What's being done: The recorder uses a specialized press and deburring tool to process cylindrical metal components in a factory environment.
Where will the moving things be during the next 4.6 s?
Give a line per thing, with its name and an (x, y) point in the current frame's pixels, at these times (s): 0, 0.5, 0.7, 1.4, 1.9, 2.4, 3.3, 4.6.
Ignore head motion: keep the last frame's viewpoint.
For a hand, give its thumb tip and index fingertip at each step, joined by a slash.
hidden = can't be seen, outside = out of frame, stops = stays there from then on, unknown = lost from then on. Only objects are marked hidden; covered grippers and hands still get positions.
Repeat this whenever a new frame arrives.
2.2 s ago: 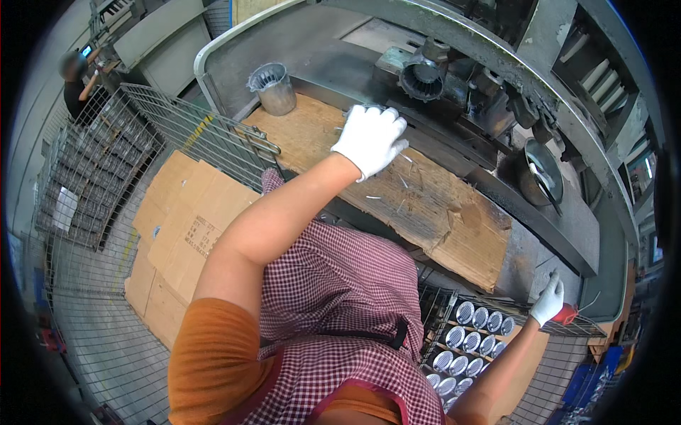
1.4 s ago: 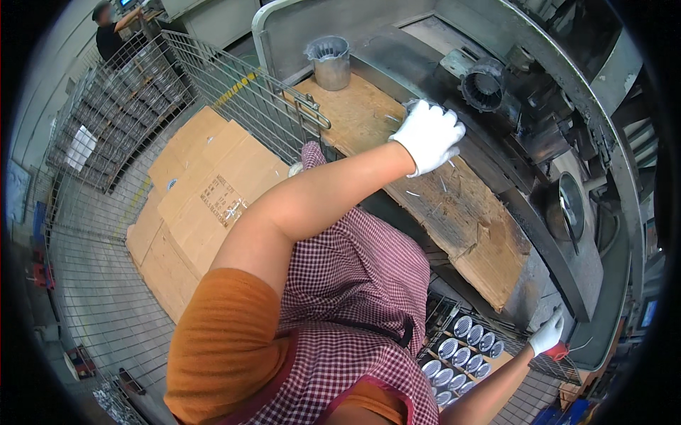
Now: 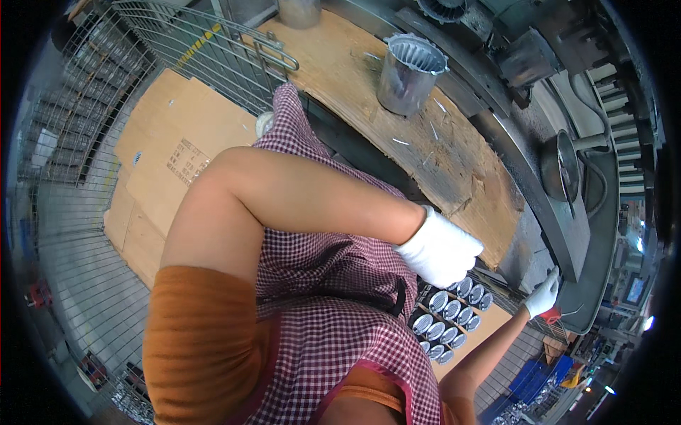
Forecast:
finned metal cylinder: (444, 7) (444, 7) (444, 7) (444, 7) (444, 7) (444, 7) (444, 7) (479, 2)
finned metal cylinder: (528, 58) (528, 58) (528, 58) (528, 58) (528, 58) (528, 58) (528, 58) (469, 163)
left hand: (440, 274)/(440, 268) (433, 261)/(435, 251) (421, 262)/(432, 248) (433, 276)/(441, 260) unknown
right hand: (556, 269)/(551, 271) (558, 271)/(556, 272) (561, 271)/(557, 274) (562, 276)/(558, 278) (451, 229)/(459, 216) (429, 235)/(428, 208) (446, 188)/(449, 176) (497, 145)/(511, 137)

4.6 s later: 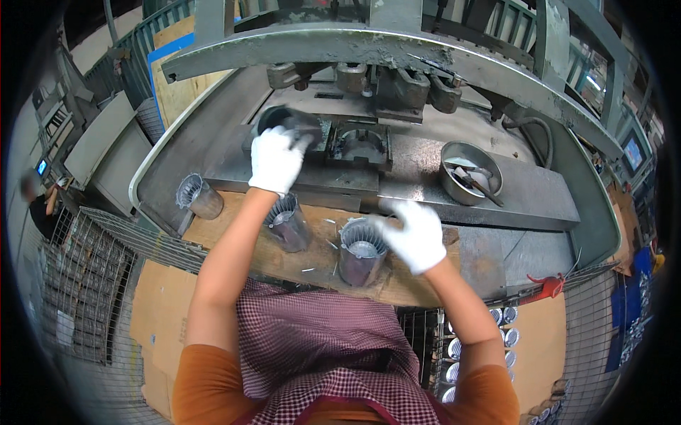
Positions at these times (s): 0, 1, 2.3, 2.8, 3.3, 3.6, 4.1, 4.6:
finned metal cylinder: (286, 222) (277, 222) (275, 141) stops
finned metal cylinder: (291, 127) (357, 140) stops
finned metal cylinder: (362, 251) (356, 250) (356, 250) (408, 260) (397, 267) (397, 266) (386, 266) (385, 270)
red air blow gun: (551, 287) (551, 287) (554, 286) (457, 314) (429, 310) (432, 307) (415, 312) (561, 281)
left hand: (308, 140)/(297, 142) (275, 204)/(274, 201) (334, 229)/(315, 192) (420, 283)/(425, 255) (406, 292)/(407, 268) (400, 295)/(402, 272) (391, 293)/(392, 273) (381, 301)/(378, 273)
right hand: (364, 227)/(380, 206) (378, 177)/(391, 181) (543, 272)/(557, 276) (437, 315)/(447, 306) (415, 313)/(427, 304) (415, 313)/(426, 310) (398, 323)/(416, 316) (542, 269)/(549, 262)

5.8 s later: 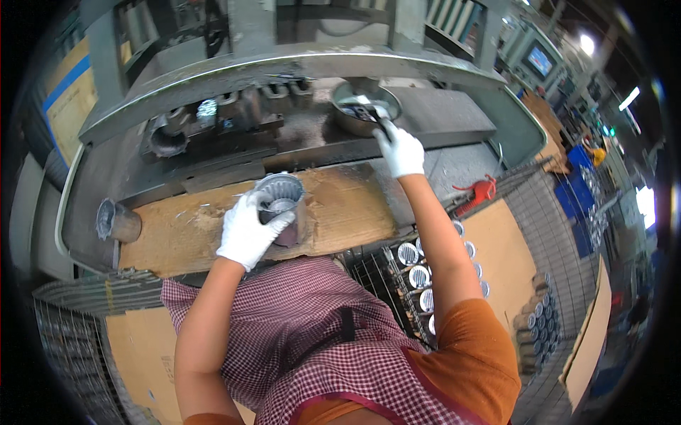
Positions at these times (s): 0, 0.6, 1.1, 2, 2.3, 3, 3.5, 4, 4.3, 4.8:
finned metal cylinder: (281, 207) (292, 204) (291, 206) (312, 231) (322, 239) (320, 246) (444, 274) (499, 310) (484, 316) hidden
dark-handled brush: (376, 117) (289, 98) (356, 66) (383, 118) stops
left hand: (290, 216)/(267, 200) (300, 215)/(272, 198) (300, 219)/(272, 200) (307, 279)/(279, 239) (312, 295)/(283, 245) (309, 308)/(290, 250) (291, 257)/(274, 200) (264, 240)/(261, 207) (273, 245)/(272, 212) (318, 257)/(306, 232)
right hand: (378, 132)/(385, 125) (315, 118)/(319, 104) (355, 67)/(358, 63) (377, 180)/(384, 162) (347, 208)/(321, 205) (347, 239)/(302, 227) (466, 270)/(453, 266) (498, 301)/(514, 308) (486, 309)/(496, 313) (496, 283)/(502, 285)

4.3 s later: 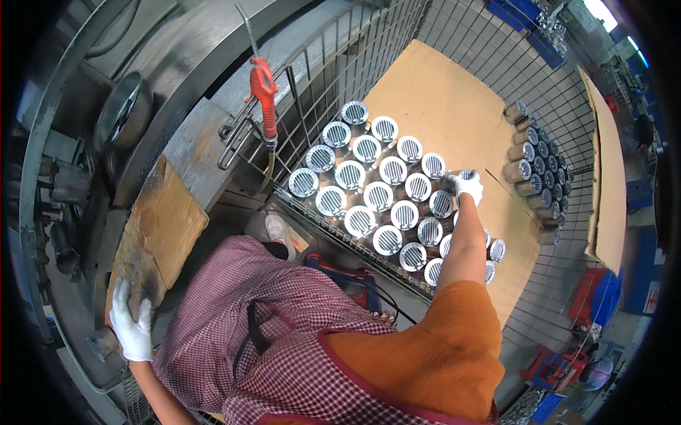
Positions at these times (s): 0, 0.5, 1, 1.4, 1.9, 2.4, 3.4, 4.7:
finned metal cylinder: (103, 342) (103, 342) (104, 345) (108, 316) (114, 304) stops
printed cardboard sheet: (179, 411) (179, 411) (179, 411) (179, 411) (179, 411) (248, 371) outside outside
left hand: (143, 302)/(123, 282) (168, 292)/(152, 274) (92, 325)/(89, 335) (112, 313)/(107, 307) (165, 381)/(165, 381) (308, 387)/(326, 384) outside outside
right hand: (453, 177)/(471, 173) (444, 145)/(456, 142) (257, 94)/(258, 83) (266, 68)/(268, 62) (223, 87)/(235, 77) (201, 94)/(218, 84) (228, 78)/(248, 68) (259, 36)/(267, 32)

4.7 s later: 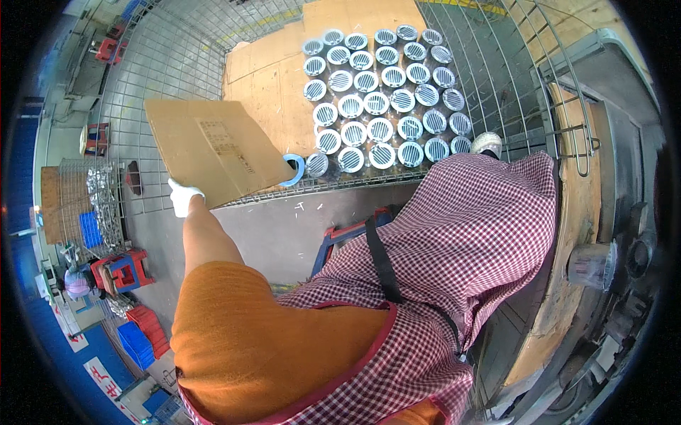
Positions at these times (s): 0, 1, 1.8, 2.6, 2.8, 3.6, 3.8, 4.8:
finned metal cylinder: (318, 166) (313, 161) (311, 135) (615, 171) (607, 189) (621, 170) stops
left hand: (186, 183)/(174, 180) (330, 176)/(304, 152) (314, 153)/(301, 119) (592, 161)/(611, 157) (603, 186)/(613, 160) (621, 137)/(606, 110) (598, 85)/(585, 61) (598, 84)/(589, 65)
right hand: (509, 418)/(508, 416) (511, 419)/(504, 421) (507, 416)/(500, 414) (506, 410)/(491, 411) (504, 413)/(489, 414) (504, 414)/(490, 413) (505, 413)/(489, 413) (543, 395)/(547, 399)

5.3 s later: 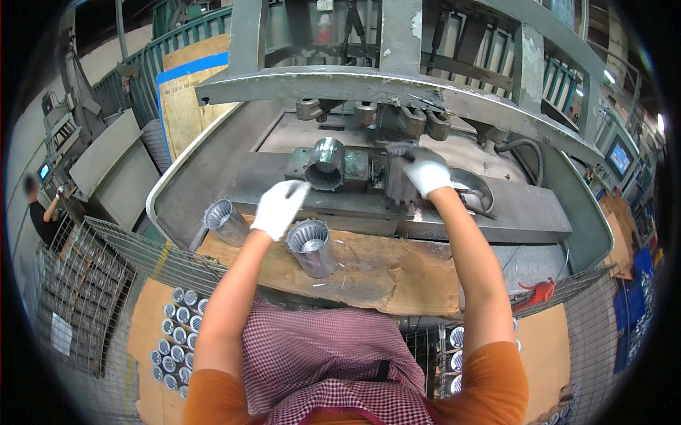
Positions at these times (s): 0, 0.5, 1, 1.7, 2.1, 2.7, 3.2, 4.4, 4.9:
finned metal cylinder: (312, 248) (312, 248) (312, 248) (303, 253) (290, 166) (276, 164) (289, 168) stops
finned metal cylinder: (326, 164) (285, 161) (366, 160) (368, 166) stops
finned metal cylinder: (401, 173) (377, 254) (378, 254) (378, 254) (378, 254) (378, 254) (405, 248) (411, 268) (399, 269)
red air blow gun: (543, 291) (543, 291) (543, 291) (543, 291) (543, 291) (543, 291) (533, 295) (439, 307) (421, 306)
left hand: (305, 188)/(299, 184) (306, 163)/(297, 165) (370, 170)/(363, 157) (310, 235)/(305, 241) (286, 168)/(288, 166) (314, 175)/(292, 175) (420, 271)/(412, 242) (416, 292)/(410, 275) (407, 284)/(404, 263)
right hand: (393, 160)/(406, 163) (368, 259)/(379, 248) (360, 192)/(379, 191) (396, 197)/(408, 199) (520, 269)/(521, 272) (521, 273)/(526, 268) (513, 295)/(517, 290) (424, 315)/(438, 314) (408, 315)/(424, 313)

